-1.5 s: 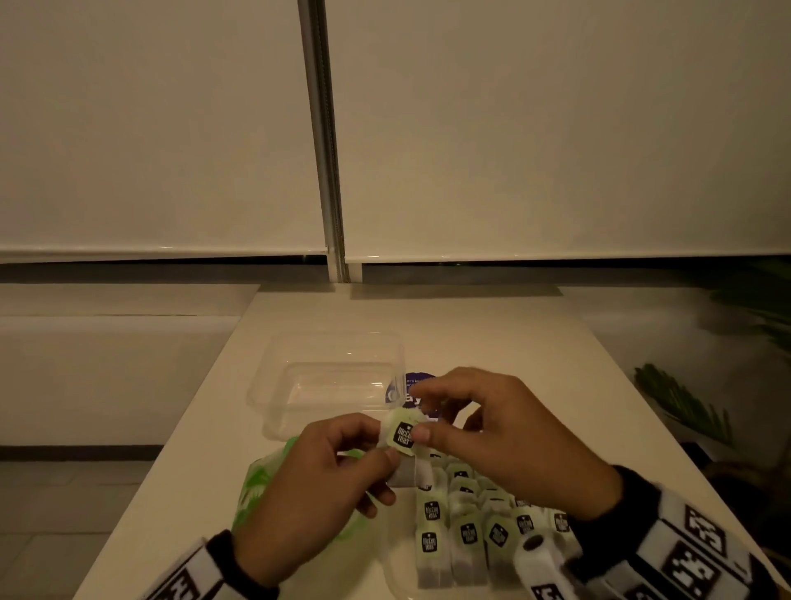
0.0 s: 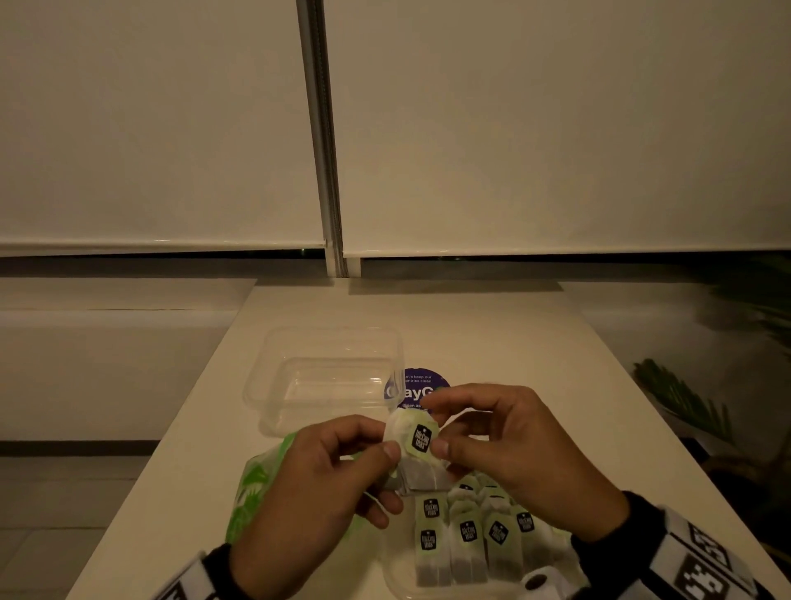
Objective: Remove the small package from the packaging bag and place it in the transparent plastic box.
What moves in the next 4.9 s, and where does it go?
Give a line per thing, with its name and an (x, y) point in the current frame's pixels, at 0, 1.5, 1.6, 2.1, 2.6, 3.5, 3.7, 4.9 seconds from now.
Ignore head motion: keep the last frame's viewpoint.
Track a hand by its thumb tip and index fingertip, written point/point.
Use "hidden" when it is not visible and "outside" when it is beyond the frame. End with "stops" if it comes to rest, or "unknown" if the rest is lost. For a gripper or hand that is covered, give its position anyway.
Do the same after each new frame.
tea bag with green tag: (417, 448) (419, 470) (422, 475) (422, 468) (410, 450) (403, 465) stops
left hand: (396, 450)/(411, 456) (400, 446)/(410, 454) (400, 447)/(414, 461) (399, 444)/(417, 465) (355, 459)/(366, 469) (420, 515)/(426, 500) (413, 514)/(426, 490) (441, 543)/(438, 499)
right hand: (433, 446)/(420, 408) (425, 459)/(425, 447) (422, 464)/(423, 443) (423, 453)/(416, 439) (409, 440)/(408, 432) (406, 462)/(401, 440) (408, 463)/(405, 449) (397, 462)/(395, 439)

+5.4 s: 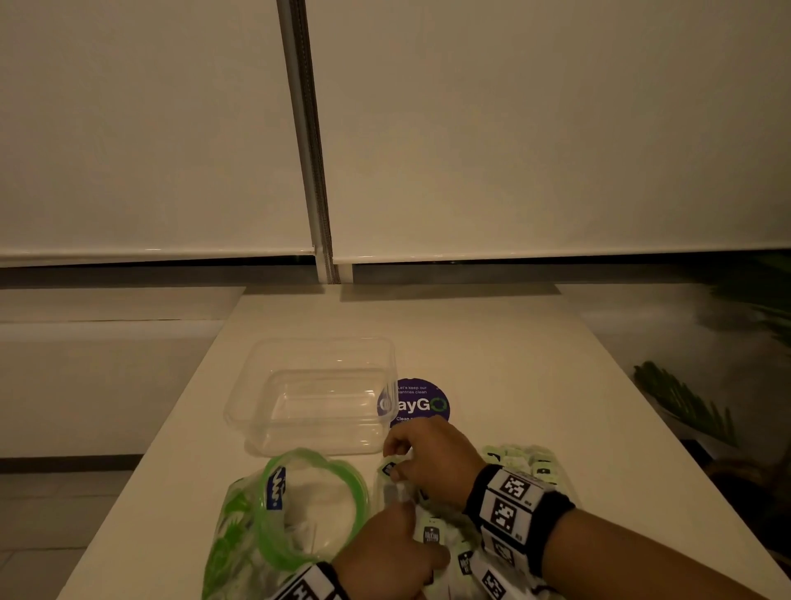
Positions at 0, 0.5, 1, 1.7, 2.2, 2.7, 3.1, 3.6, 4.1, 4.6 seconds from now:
tea bag with green tag: (392, 479) (395, 491) (401, 490) (407, 490) (405, 491) (409, 482) (405, 495) (405, 490) (403, 493) hidden
left hand: (446, 542)/(435, 497) (447, 554)/(461, 518) (402, 478)/(417, 447) (392, 469)/(400, 461) (393, 463)/(410, 424) (403, 472)/(410, 464) (400, 474)/(408, 455) (399, 467)/(409, 453) (404, 472)/(412, 458) (394, 472)/(396, 472)
right hand: (388, 472)/(380, 451) (421, 461)/(413, 452) (428, 482)/(403, 465) (437, 498)/(434, 491) (434, 477)/(416, 459) (447, 457)/(439, 459) (452, 450)/(443, 453) (452, 460)/(441, 461) (430, 491)/(419, 478) (440, 494)/(441, 492)

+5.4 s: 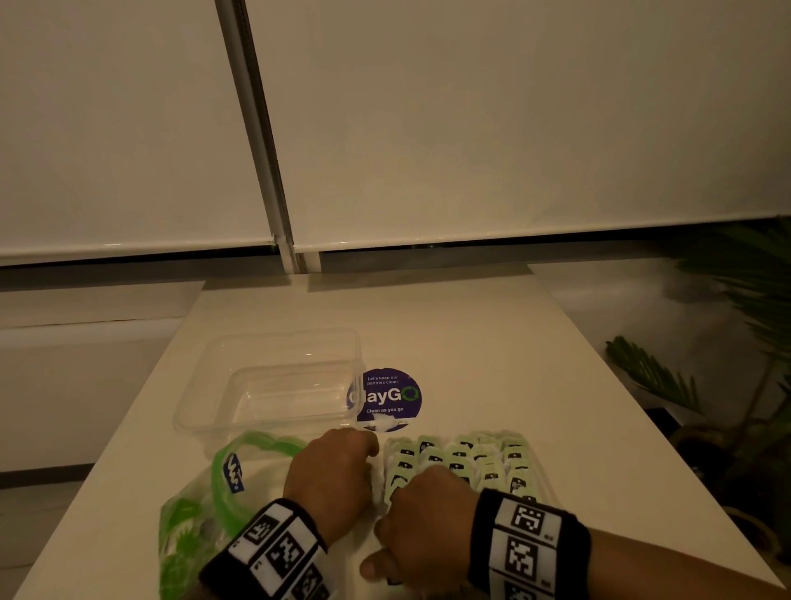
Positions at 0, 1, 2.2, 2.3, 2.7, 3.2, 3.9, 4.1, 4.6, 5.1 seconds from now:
green and clear plastic packaging bag: (218, 507) (218, 507) (238, 531) (238, 524) (238, 524) (238, 524) (238, 524) (235, 526) (255, 543) (241, 544)
left hand: (368, 460)/(381, 440) (358, 456)/(376, 432) (189, 495)/(211, 470) (171, 520)/(191, 484) (169, 584)/(165, 593) outside/(322, 598) outside (158, 535)/(151, 540) (184, 550)/(185, 552) (175, 548)/(170, 559)
right hand: (361, 558)/(404, 526) (352, 559)/(379, 511) (416, 472)/(409, 473) (386, 488)/(377, 482) (332, 477)/(316, 497) outside/(356, 556) (360, 596)/(336, 560) (286, 471)/(268, 476) (260, 513)/(255, 500) (234, 520)/(243, 510)

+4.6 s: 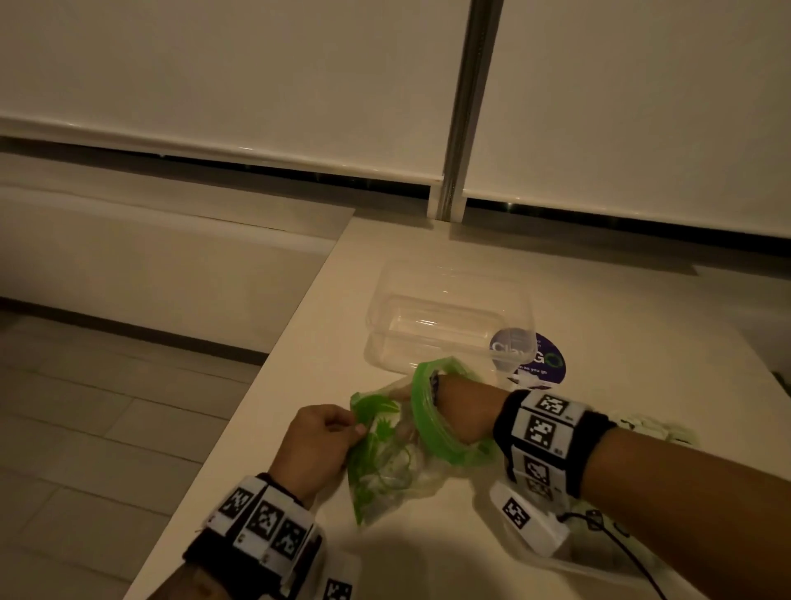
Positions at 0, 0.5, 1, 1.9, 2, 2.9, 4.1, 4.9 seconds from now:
green and clear plastic packaging bag: (405, 443) (403, 439) (393, 437) (471, 444) stops
tea bag with green tag: hidden hidden hidden (502, 352) (507, 350) (421, 366) (657, 422) (647, 414)
tea bag with loose string and green tag: hidden hidden hidden (486, 383) (485, 376) (410, 381) (617, 420) (530, 408)
tea bag with green tag: hidden hidden hidden (515, 346) (518, 342) (476, 394) hidden (496, 430)
left hand: (361, 427)/(363, 429) (359, 422)/(360, 429) (340, 428)/(344, 433) (475, 382)/(458, 350) (514, 393)/(487, 348) (429, 381)/(432, 371) (598, 419)/(611, 397) (507, 382)/(563, 380)
right hand: (428, 419)/(416, 407) (405, 417)/(405, 412) (421, 394)/(419, 411) (518, 354)/(499, 362) (517, 356)/(499, 364) (483, 383)/(489, 400) (663, 404)/(640, 415) (665, 392)/(645, 405)

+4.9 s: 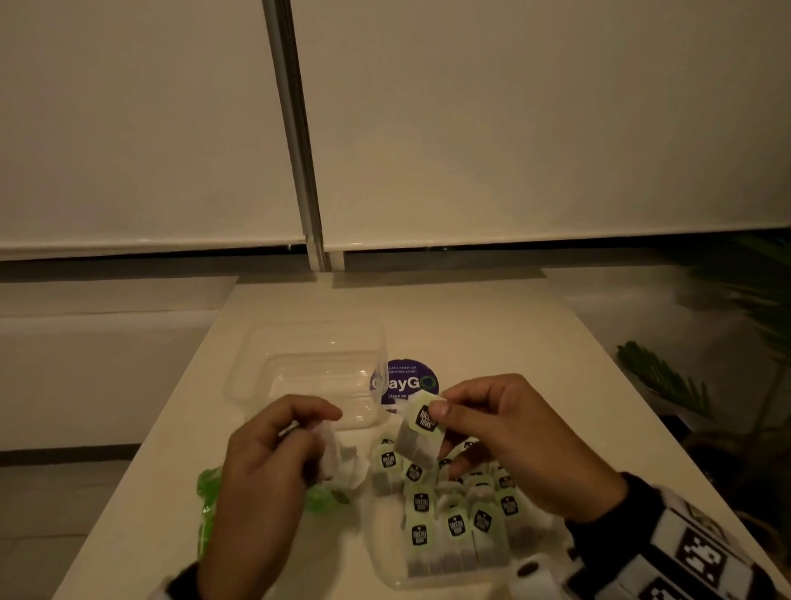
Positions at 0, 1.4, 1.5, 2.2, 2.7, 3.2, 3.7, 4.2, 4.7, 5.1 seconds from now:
tea bag with green tag: (420, 428) (386, 481) stops
tea bag with loose string and green tag: (326, 450) (316, 532) (317, 520) (376, 429) (409, 392) (410, 429) (384, 472) (398, 497) (463, 505) (428, 584)
left hand: (314, 430)/(343, 419) (312, 491)/(336, 482) (315, 487)/(337, 464) (357, 396)/(415, 429) (424, 517)/(414, 510) (468, 544)/(475, 525) (401, 477)/(409, 479) (373, 492)/(366, 484) (377, 432)/(392, 459) (353, 409)/(376, 396)
right hand: (432, 405)/(422, 420) (386, 458)/(392, 457) (368, 458)/(365, 456) (400, 410)/(401, 416) (437, 381)/(422, 380) (429, 409)/(427, 419) (432, 407)/(424, 401) (394, 458)/(397, 476) (440, 484)/(420, 472) (401, 539)/(402, 548)

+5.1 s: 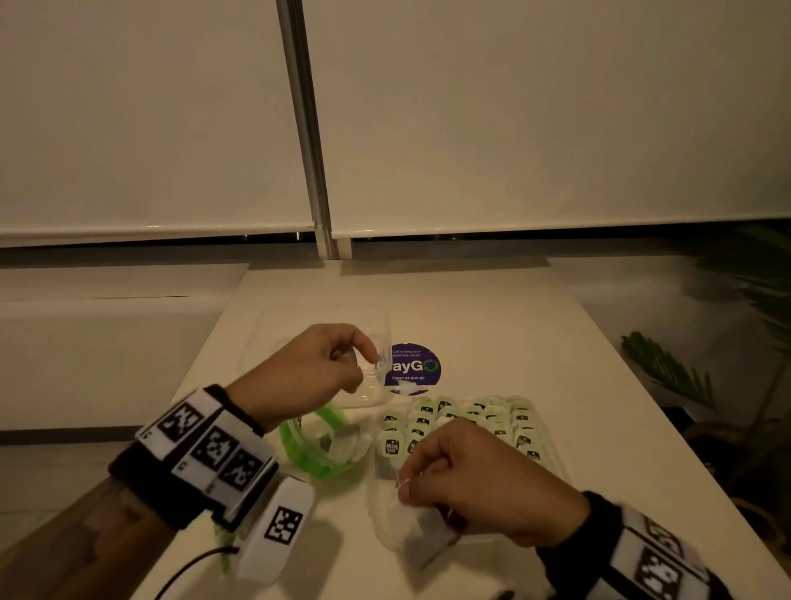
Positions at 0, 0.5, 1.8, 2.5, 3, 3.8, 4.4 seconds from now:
tea bag with loose string and green tag: (424, 532) (439, 382) (422, 452) (387, 472) (394, 477) stops
left hand: (358, 378)/(379, 367) (456, 520)/(486, 492) (369, 432)/(402, 436) (383, 450)/(392, 448) (388, 455)/(398, 452) (399, 482)/(401, 481) (291, 424)/(308, 414)
right hand: (401, 494)/(401, 501) (442, 359)/(434, 367) (396, 422)/(399, 426) (426, 403)/(418, 404) (428, 414)/(421, 415) (471, 383)/(459, 383) (375, 409)/(365, 411)

